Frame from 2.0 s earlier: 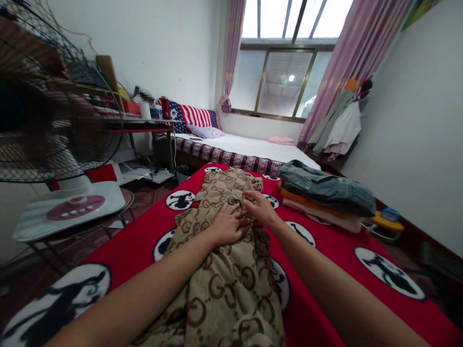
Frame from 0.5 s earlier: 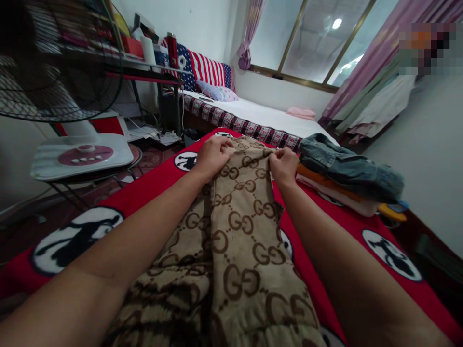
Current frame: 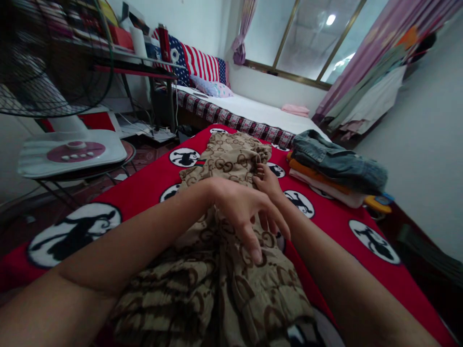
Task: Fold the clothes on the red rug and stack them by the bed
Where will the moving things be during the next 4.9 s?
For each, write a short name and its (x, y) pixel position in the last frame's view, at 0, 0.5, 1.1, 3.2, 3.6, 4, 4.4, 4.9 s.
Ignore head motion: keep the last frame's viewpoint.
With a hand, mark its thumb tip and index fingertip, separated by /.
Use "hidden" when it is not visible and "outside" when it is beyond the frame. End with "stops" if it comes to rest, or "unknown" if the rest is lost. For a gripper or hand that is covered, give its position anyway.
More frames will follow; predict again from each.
brown monogram-patterned garment: (224, 231) (230, 210) (234, 223) (246, 139) (240, 170) (242, 170) (244, 184) (252, 223)
left hand: (258, 258)/(291, 246) (239, 337)/(275, 314) outside (220, 106)/(212, 93) (237, 164)/(236, 156) (232, 161)/(221, 149) (223, 172)/(220, 161) (283, 172)/(285, 158)
right hand: (255, 177)/(253, 164) (260, 196)/(263, 191) (259, 179)/(255, 176) (281, 139)/(291, 134) (264, 173)/(266, 167) (263, 174)/(275, 168) (268, 191)/(278, 179) (292, 165)/(296, 152)

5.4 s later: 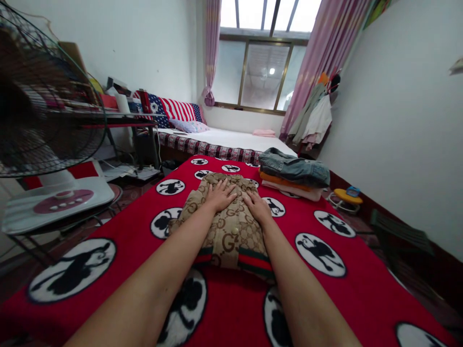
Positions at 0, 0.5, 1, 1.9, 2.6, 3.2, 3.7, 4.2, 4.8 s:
brown monogram-patterned garment: (228, 227) (229, 227) (231, 225) (231, 224) (232, 222) (230, 224) (223, 222) (239, 197) hidden
left hand: (237, 194)/(235, 185) (235, 192)/(230, 182) (234, 191)/(229, 182) (235, 192)/(229, 181) (236, 193)/(229, 182) (233, 193)/(229, 183) (208, 196)/(199, 180) (228, 170)/(226, 155) unknown
right hand: (244, 197)/(247, 192) (247, 200)/(247, 193) (266, 202)/(263, 200) (264, 204)/(263, 201) (261, 205)/(263, 205) (248, 200)/(251, 195) (249, 198)/(252, 198) (263, 190)/(269, 184) (256, 194)/(254, 182)

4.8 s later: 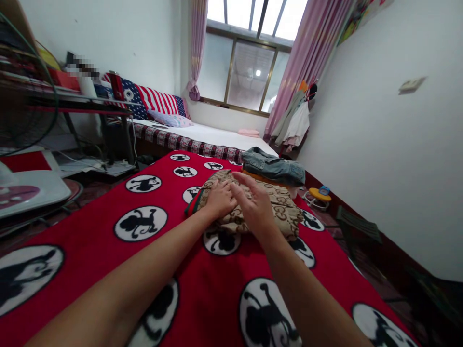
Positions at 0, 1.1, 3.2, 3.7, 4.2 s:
right hand: (234, 190)/(232, 179) (271, 205)/(269, 199) unknown

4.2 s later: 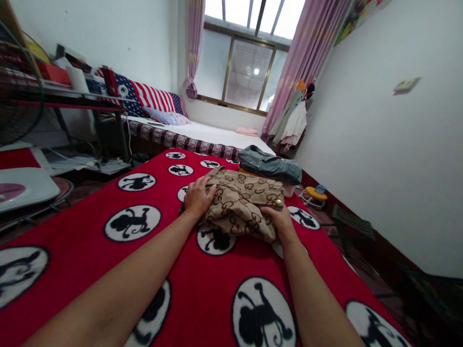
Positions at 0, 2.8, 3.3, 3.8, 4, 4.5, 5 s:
brown monogram-patterned garment: (241, 202) (274, 154) (229, 139) (176, 183) (170, 189) (178, 189) (178, 189)
stack of folded clothes: (269, 169) (271, 175) (257, 140) (210, 160) (209, 167) (201, 173) (201, 173)
maroon garment: hidden hidden (288, 142) (191, 135) (188, 147) (188, 140) (248, 192)
left hand: (214, 185)/(211, 177) (257, 170)/(259, 160) (235, 172)/(234, 171) (193, 161)/(198, 145) (193, 167)/(194, 152) (202, 155)/(207, 150) (195, 143)/(195, 130)

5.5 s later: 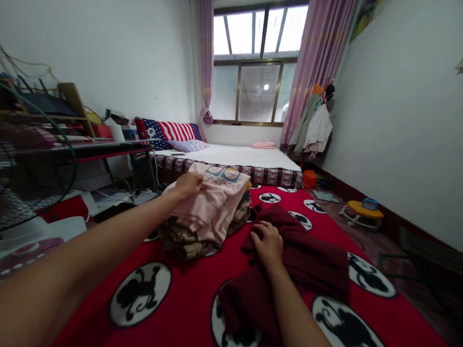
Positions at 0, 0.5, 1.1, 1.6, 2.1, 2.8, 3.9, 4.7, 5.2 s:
brown monogram-patterned garment: (190, 241) (190, 241) (194, 236) (199, 235) (187, 219) (152, 254) stops
stack of folded clothes: (210, 204) (206, 204) (183, 193) (192, 196) (188, 190) (170, 213) stops
maroon garment: (289, 265) (289, 254) (289, 254) (289, 254) (289, 254) (289, 254) (296, 252) (226, 288) (222, 311)
left hand: (202, 182)/(200, 180) (206, 214)/(203, 198) (196, 211)/(188, 195) (206, 218)/(204, 201) (197, 193)/(198, 186) (202, 240)/(198, 221) (207, 254)/(206, 242) (185, 230)/(197, 226) (192, 234)/(204, 236)
right hand: (253, 232)/(252, 228) (249, 216)/(252, 216) (213, 186)/(214, 172) (214, 205)/(222, 200) (185, 214)/(188, 206) (211, 279)/(207, 267) (356, 262)/(361, 250) (214, 313)/(216, 288) unknown

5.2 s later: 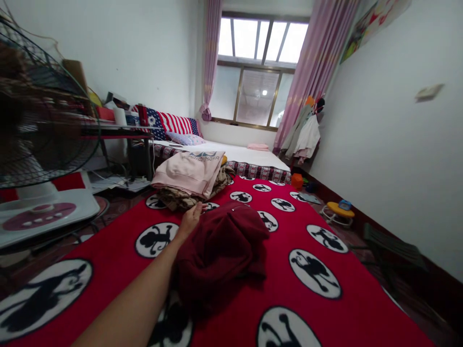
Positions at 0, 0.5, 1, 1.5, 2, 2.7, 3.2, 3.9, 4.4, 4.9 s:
maroon garment: (223, 251) (223, 251) (227, 247) (237, 247) (247, 248) (248, 248) (240, 235) (224, 236) (229, 263) (229, 273)
left hand: (201, 200)/(208, 207) (231, 201)/(233, 194) (228, 214)/(232, 209) unknown

